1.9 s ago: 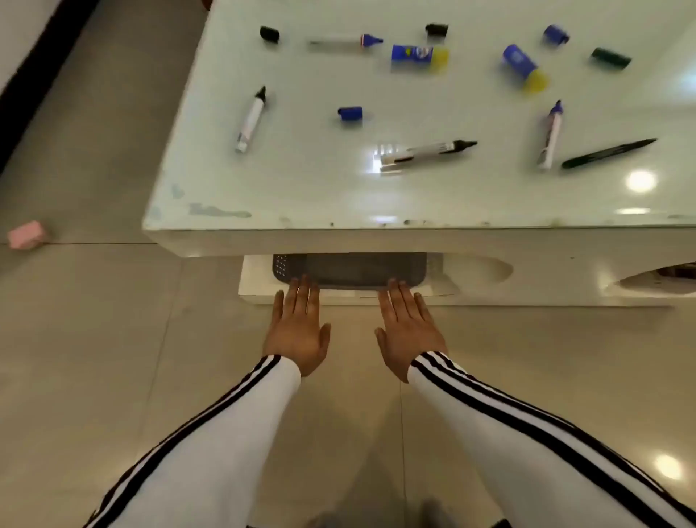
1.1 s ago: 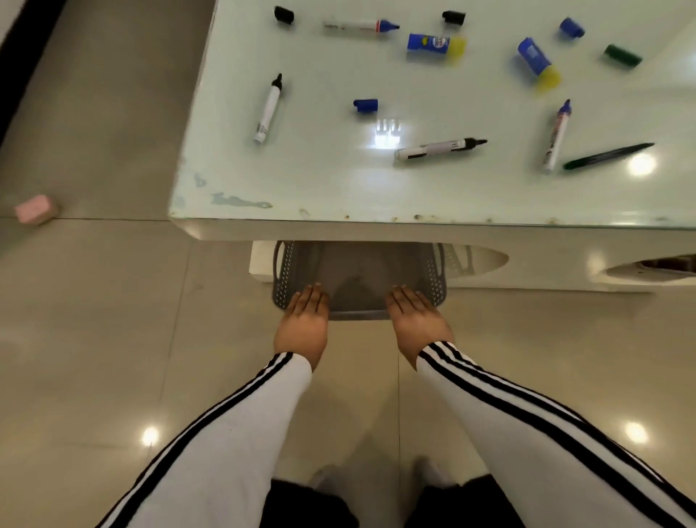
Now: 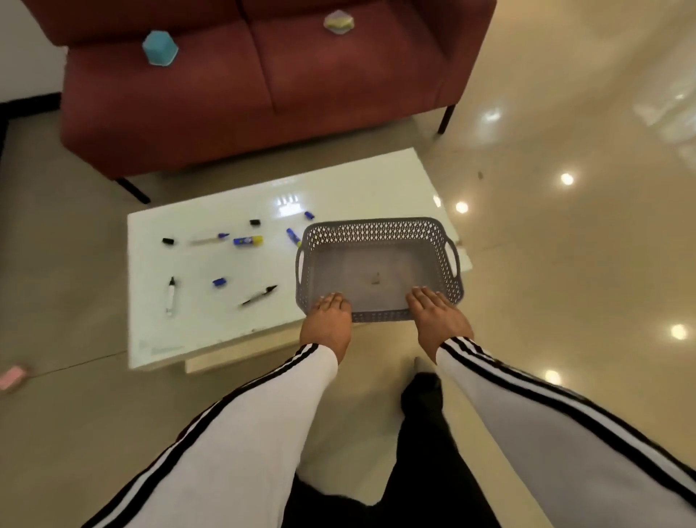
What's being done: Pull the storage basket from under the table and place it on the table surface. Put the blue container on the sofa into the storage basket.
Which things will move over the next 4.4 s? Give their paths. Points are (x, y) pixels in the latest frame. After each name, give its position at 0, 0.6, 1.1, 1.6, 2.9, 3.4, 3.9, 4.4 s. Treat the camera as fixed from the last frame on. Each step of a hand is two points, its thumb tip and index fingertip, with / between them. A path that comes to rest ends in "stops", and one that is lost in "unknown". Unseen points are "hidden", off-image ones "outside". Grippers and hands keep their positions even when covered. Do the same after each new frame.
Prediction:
gray plastic storage basket: (377, 270) (414, 221) (409, 226) stops
left hand: (335, 314)/(344, 292) (401, 253)/(399, 246) (399, 261)/(395, 249) (383, 248)/(363, 233) outside outside outside (0, 50)/(8, 37)
right hand: (425, 314)/(408, 285) (464, 261)/(448, 250) (454, 255)/(438, 242) (420, 233)/(407, 216) outside outside outside (38, 62)/(55, 51)

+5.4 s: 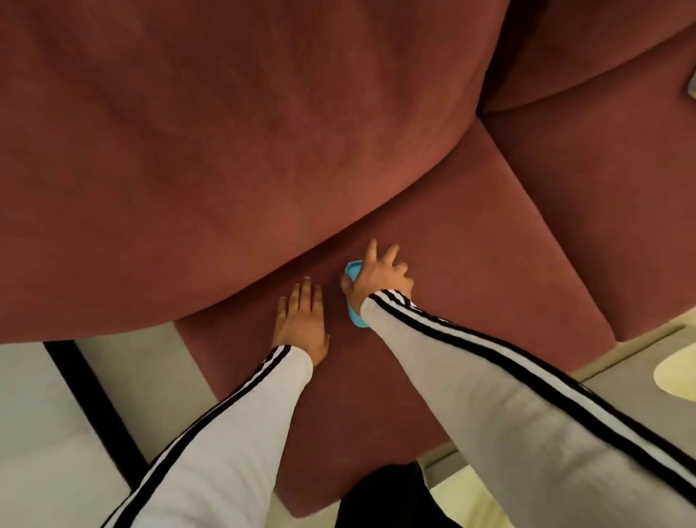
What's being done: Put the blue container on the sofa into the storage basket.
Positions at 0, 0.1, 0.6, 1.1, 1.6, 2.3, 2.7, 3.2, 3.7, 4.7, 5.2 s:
blue container with white lid: (361, 293) (363, 294) (391, 292) outside outside outside outside outside outside outside outside
left hand: (328, 331)/(315, 283) (334, 332)/(321, 284) (353, 335)/(344, 287) (535, 523)/(577, 475) outside outside outside outside outside outside outside
right hand: (345, 274)/(377, 241) (338, 273)/(373, 237) (365, 287)/(393, 262) outside outside outside outside outside outside outside outside

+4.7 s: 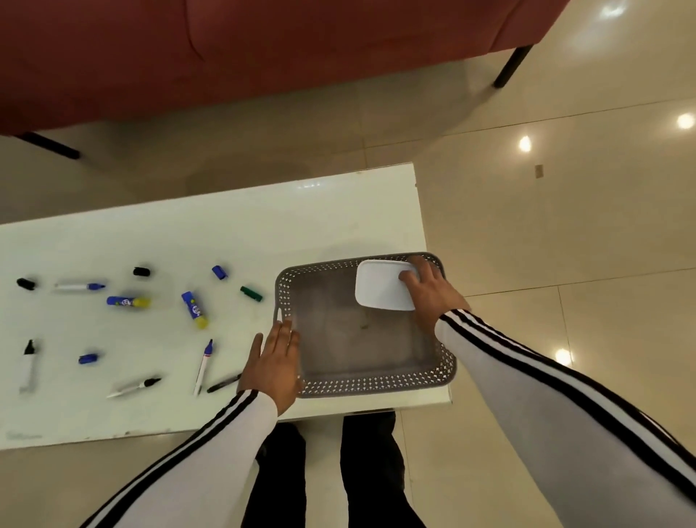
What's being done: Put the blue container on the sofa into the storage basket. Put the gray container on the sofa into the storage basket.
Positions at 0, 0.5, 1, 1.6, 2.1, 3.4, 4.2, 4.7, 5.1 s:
left hand: (302, 370)/(294, 324) (295, 371)/(282, 323) outside/(73, 466) outside outside outside outside outside outside
right hand: (417, 312)/(405, 277) (428, 319)/(408, 272) (205, 523)/(192, 448) outside outside outside outside outside outside

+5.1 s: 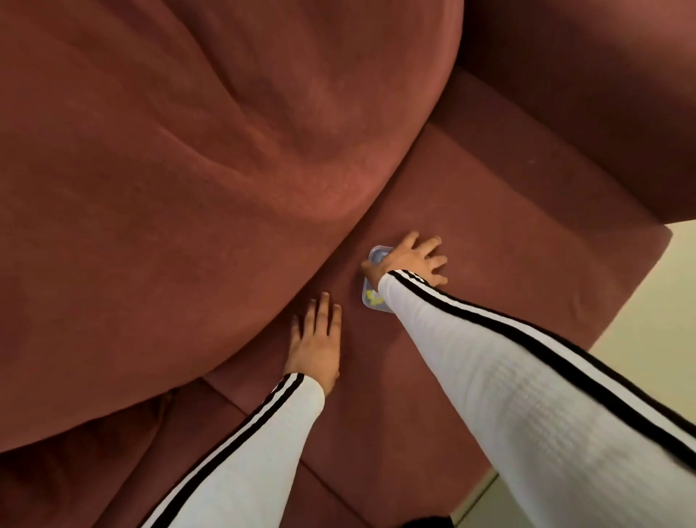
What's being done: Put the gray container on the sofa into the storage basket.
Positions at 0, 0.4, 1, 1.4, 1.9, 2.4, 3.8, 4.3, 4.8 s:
gray square container: (384, 279) (389, 279) outside outside outside outside outside outside outside
left hand: (335, 365)/(333, 301) (331, 378)/(327, 309) outside outside outside outside outside outside outside
right hand: (361, 264)/(416, 233) (367, 267)/(403, 250) outside outside outside outside outside outside outside

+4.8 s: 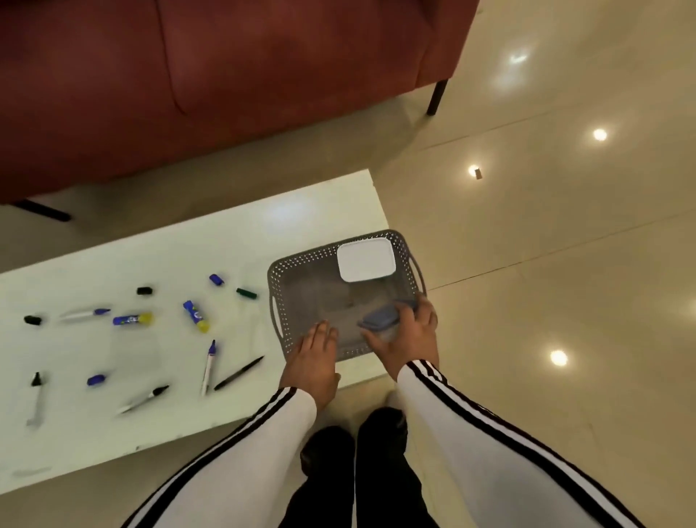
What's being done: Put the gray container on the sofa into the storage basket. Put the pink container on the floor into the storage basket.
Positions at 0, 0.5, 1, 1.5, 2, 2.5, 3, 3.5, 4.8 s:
gray square container: (387, 317) (387, 306) stops
left hand: (340, 369)/(333, 322) (334, 364)/(326, 329) (338, 366)/(326, 327) (298, 402)/(283, 356) outside/(130, 485) outside outside outside outside
right hand: (363, 332)/(395, 310) (370, 324)/(393, 313) (365, 324)/(400, 315) (340, 349)/(371, 316) (178, 509)/(190, 433) outside outside outside outside

